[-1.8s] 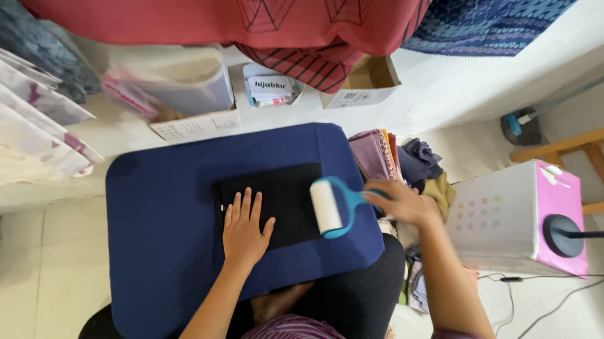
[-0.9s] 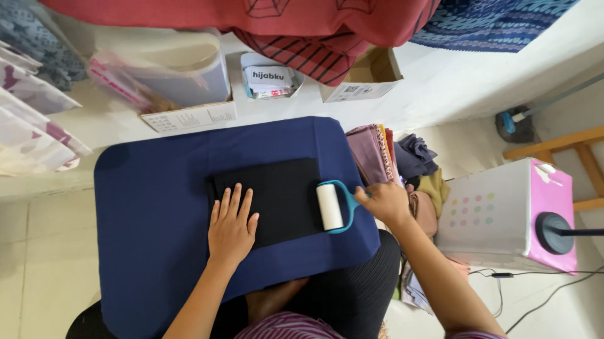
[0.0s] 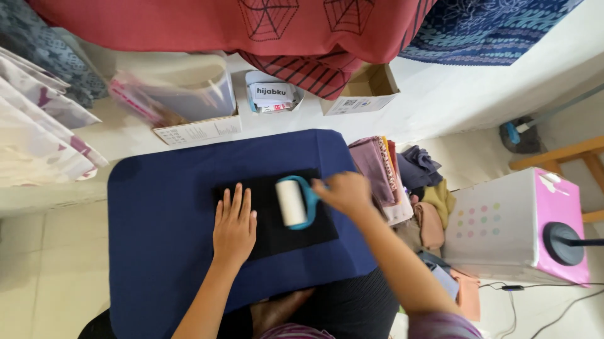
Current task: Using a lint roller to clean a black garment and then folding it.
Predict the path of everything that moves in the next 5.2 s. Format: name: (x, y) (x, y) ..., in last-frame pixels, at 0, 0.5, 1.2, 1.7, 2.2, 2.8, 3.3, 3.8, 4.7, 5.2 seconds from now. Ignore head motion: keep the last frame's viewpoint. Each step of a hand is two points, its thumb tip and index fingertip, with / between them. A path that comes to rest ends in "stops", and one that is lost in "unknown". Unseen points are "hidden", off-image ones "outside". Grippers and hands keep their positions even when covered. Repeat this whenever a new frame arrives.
blue lint roller with white roll: (300, 201) (329, 182) (336, 179) (310, 206) (297, 233) (402, 136) (381, 87) (375, 99) stops
black folded garment: (276, 215) (276, 215) (276, 215) (276, 215) (276, 215) (276, 215) (276, 215) (278, 210) (247, 221) (240, 220)
left hand: (253, 213)/(248, 190) (247, 210)/(242, 186) (246, 210)/(240, 186) (245, 209)/(239, 186) (245, 210)/(239, 186) (247, 208)/(241, 185) (248, 208)/(239, 186) (249, 209)/(240, 186) (232, 160)/(248, 191) (228, 197)/(249, 185)
right hand: (318, 184)/(335, 194) (344, 168)/(357, 181) (352, 164)/(365, 175) (329, 190)/(342, 200) (317, 211)/(330, 221) (428, 143)/(414, 144) (410, 98)/(393, 97) (336, 215)/(341, 216) (236, 259)/(233, 252) (240, 266)/(231, 240)

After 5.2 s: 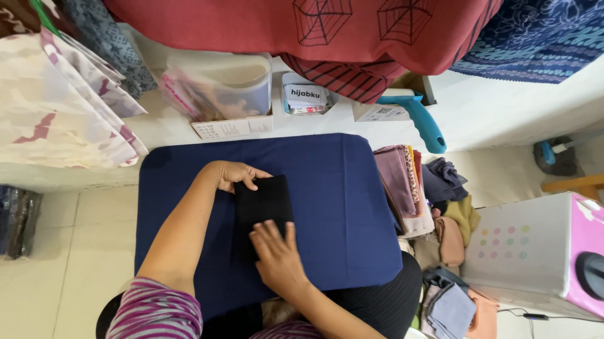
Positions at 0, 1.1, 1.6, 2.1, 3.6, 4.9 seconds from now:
black folded garment: (263, 214) (265, 217) (263, 216) (278, 218) stops
left hand: (252, 191)/(272, 182) (284, 196)/(293, 180) (276, 191)/(276, 174) (255, 196)/(233, 180) (220, 188)/(223, 197) (247, 200)/(241, 193)
right hand: (260, 259)/(254, 233) (253, 251)/(253, 225) (280, 235)/(295, 214) (314, 196)/(318, 186) (283, 194)/(265, 181) (313, 224)/(315, 227)

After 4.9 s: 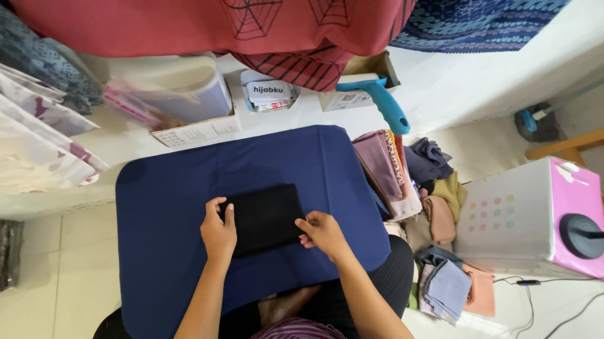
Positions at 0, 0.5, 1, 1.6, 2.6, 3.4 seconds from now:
blue lint roller with white roll: (372, 90) (372, 90) (372, 90) (372, 90) (372, 90) (296, 215)
left hand: (230, 206)/(223, 200) (231, 207)/(224, 201) (230, 209)/(218, 201) (267, 222)/(265, 201) (255, 243)/(217, 218) (181, 248)/(165, 233)
right hand: (299, 222)/(302, 225) (289, 205)/(293, 186) (292, 212)/(299, 187) (272, 220)/(272, 196) (366, 157)/(374, 148) (324, 216)/(324, 206)

